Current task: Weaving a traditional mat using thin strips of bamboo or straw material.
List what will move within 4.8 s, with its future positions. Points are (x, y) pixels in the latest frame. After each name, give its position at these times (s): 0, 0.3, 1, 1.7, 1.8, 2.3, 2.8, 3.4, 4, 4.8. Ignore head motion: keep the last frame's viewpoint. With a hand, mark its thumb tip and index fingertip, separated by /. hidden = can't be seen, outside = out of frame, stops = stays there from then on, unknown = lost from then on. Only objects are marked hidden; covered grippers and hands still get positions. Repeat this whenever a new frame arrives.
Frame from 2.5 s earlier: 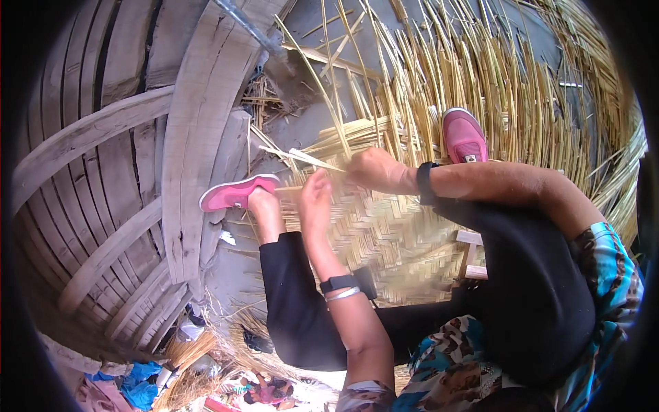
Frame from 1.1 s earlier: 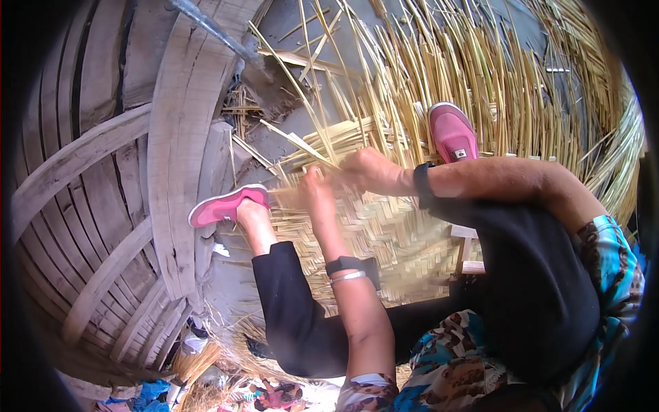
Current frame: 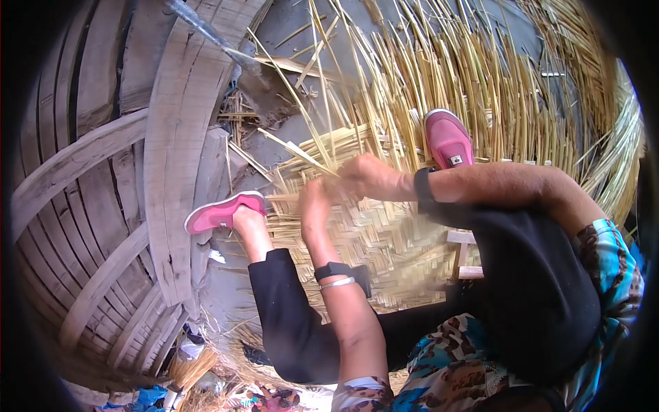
pale flat reed strip: (311, 160) (307, 162) (306, 144) (278, 214) (278, 210) (278, 203) (277, 198) (289, 212) (287, 201) (284, 206)
thin yellow reed strip: (291, 93) (287, 95) (273, 123) (258, 128) (261, 123) (273, 111) (256, 115) (286, 96) stops
left hand: (332, 190)/(330, 187) (333, 190)/(329, 188) (324, 205)/(320, 200) (325, 213)/(322, 206) (322, 215)/(318, 204) (298, 201)/(291, 192) (295, 194)/(290, 191) (303, 208)/(297, 202) (334, 203)/(311, 197) (336, 204)/(311, 201)
right hand: (341, 188)/(347, 185) (335, 185)/(342, 185) (334, 181)/(340, 183) (323, 200)/(326, 197) (323, 199)/(325, 195) (335, 190)/(331, 189) (342, 185)/(329, 180) (365, 198)/(364, 195) (359, 194)/(351, 188) (389, 26)/(376, 22)

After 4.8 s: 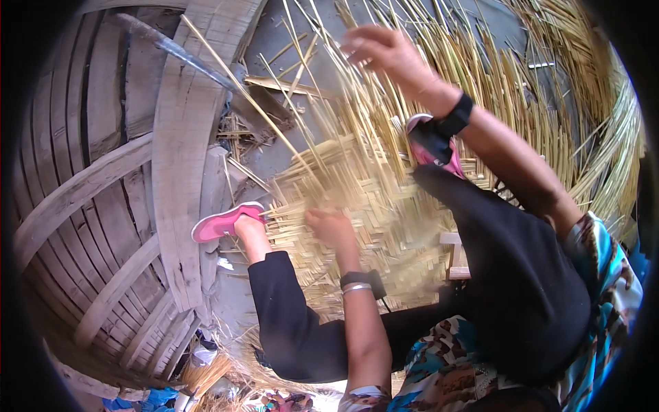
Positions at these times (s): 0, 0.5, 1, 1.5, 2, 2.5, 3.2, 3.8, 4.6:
left hand: (339, 207)/(316, 205) (380, 191)/(371, 183) (345, 170)/(337, 161) (350, 175)/(342, 167) (356, 164)/(349, 157) (343, 169)/(337, 163) (318, 202)/(315, 191) unknown
right hand: (364, 39)/(354, 36) (521, 172)/(519, 170) (568, 242)/(566, 244) (550, 256)/(550, 256) (560, 263)/(558, 263) (598, 255)/(594, 251) unknown

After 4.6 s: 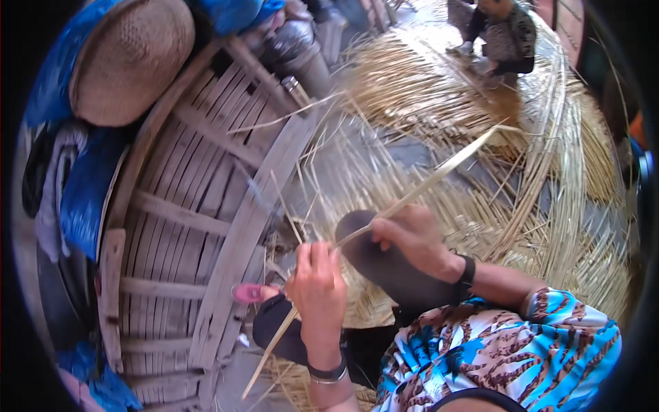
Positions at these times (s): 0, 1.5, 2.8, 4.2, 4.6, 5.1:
long flat reed strip: (396, 208) (369, 193) (397, 218) (411, 242) stops
left hand: (333, 254)/(329, 256) (326, 244)/(315, 254) (356, 259)/(352, 262) (367, 243)/(367, 241) (371, 243)/(372, 243) (373, 246)/(377, 243)
right hand: (377, 227)/(375, 229) (362, 207)/(357, 212) (388, 225)/(387, 220) (388, 233)/(391, 233) (382, 233)/(386, 236) (381, 233)/(384, 234)

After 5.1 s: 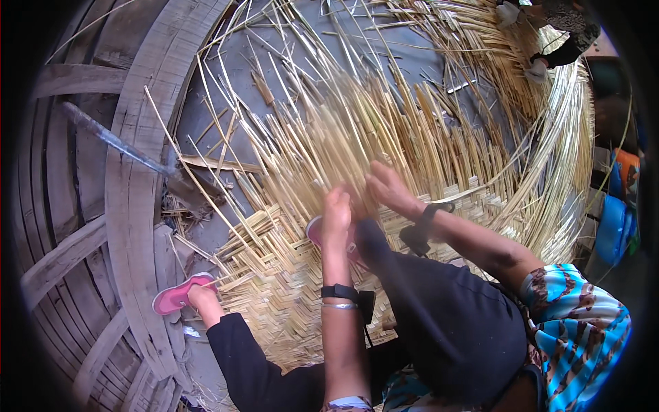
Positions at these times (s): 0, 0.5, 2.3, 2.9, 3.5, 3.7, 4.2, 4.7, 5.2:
long flat reed strip: (424, 203) (384, 193) (371, 191) (359, 206) (324, 230) (320, 231) (328, 220) (372, 218) (377, 209)
left hand: (348, 192)/(354, 186) (304, 203)/(298, 189) (315, 234)/(305, 232) (287, 229)/(282, 229) (279, 245)/(276, 245) (285, 246)/(285, 246) (287, 227)/(282, 221) (317, 211)/(309, 214) (319, 208)/(314, 215)
right hand: (368, 176)/(371, 178) (370, 183)/(371, 182) (377, 192)/(379, 192) (377, 194)/(378, 196) (382, 198)/(376, 192) (336, 206)/(328, 203) (312, 218)/(316, 216) (341, 187)/(350, 192) (342, 185)/(351, 191)

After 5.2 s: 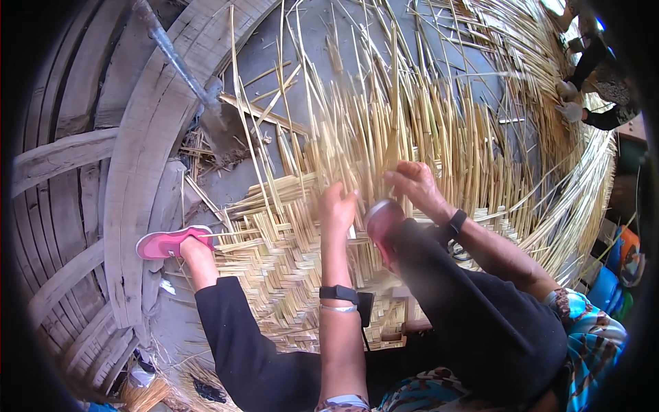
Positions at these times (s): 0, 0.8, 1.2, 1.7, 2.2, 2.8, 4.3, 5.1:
long flat reed strip: (417, 214) (417, 214) (384, 188) (388, 200) (384, 207) (389, 211) (420, 210) (420, 210)
left hand: (352, 191)/(345, 197) (367, 184)/(365, 179) (366, 204)/(364, 186) (310, 195)/(301, 184) (302, 219)/(293, 209) (357, 212)/(345, 214) (314, 208)/(306, 211) (317, 206)/(311, 205)
right hand: (389, 174)/(394, 183) (387, 167)/(389, 175) (359, 190)/(358, 186) (366, 186)/(366, 185) (366, 180)/(368, 182) (330, 201)/(331, 200) (338, 214)/(341, 213) (323, 208)/(334, 198)

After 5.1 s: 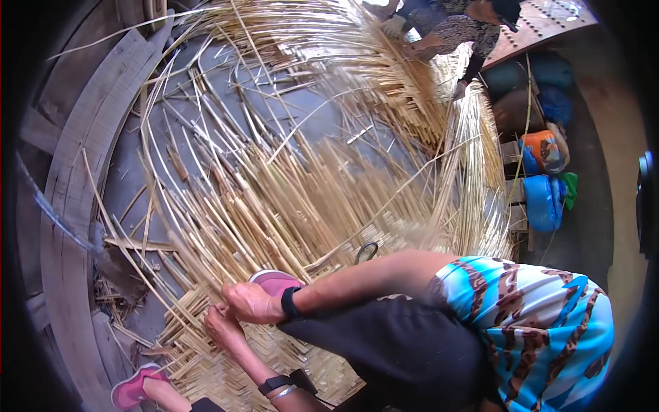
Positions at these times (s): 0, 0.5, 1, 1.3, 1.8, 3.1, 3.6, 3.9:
long flat reed strip: (321, 260) (321, 260) (321, 260) (321, 260) (321, 260) (306, 266) (298, 273) (306, 271)
thin yellow reed strip: (116, 239) (116, 239) (116, 239) (116, 239) (116, 239) (116, 239) (116, 239) (125, 268)
left hand: (226, 308)/(221, 310) (225, 309)/(227, 312) (225, 320)/(220, 320) (226, 311)/(221, 317) (236, 321)/(229, 319) (190, 361)/(190, 359) (193, 351)/(182, 344) (195, 343)/(187, 338)
right hand: (228, 310)/(232, 297) (240, 302)/(243, 300) (234, 299)/(236, 296) (237, 301)/(240, 299) (234, 312)/(234, 309) (233, 299)/(225, 297) (216, 342)/(218, 339) (229, 345)/(229, 339)

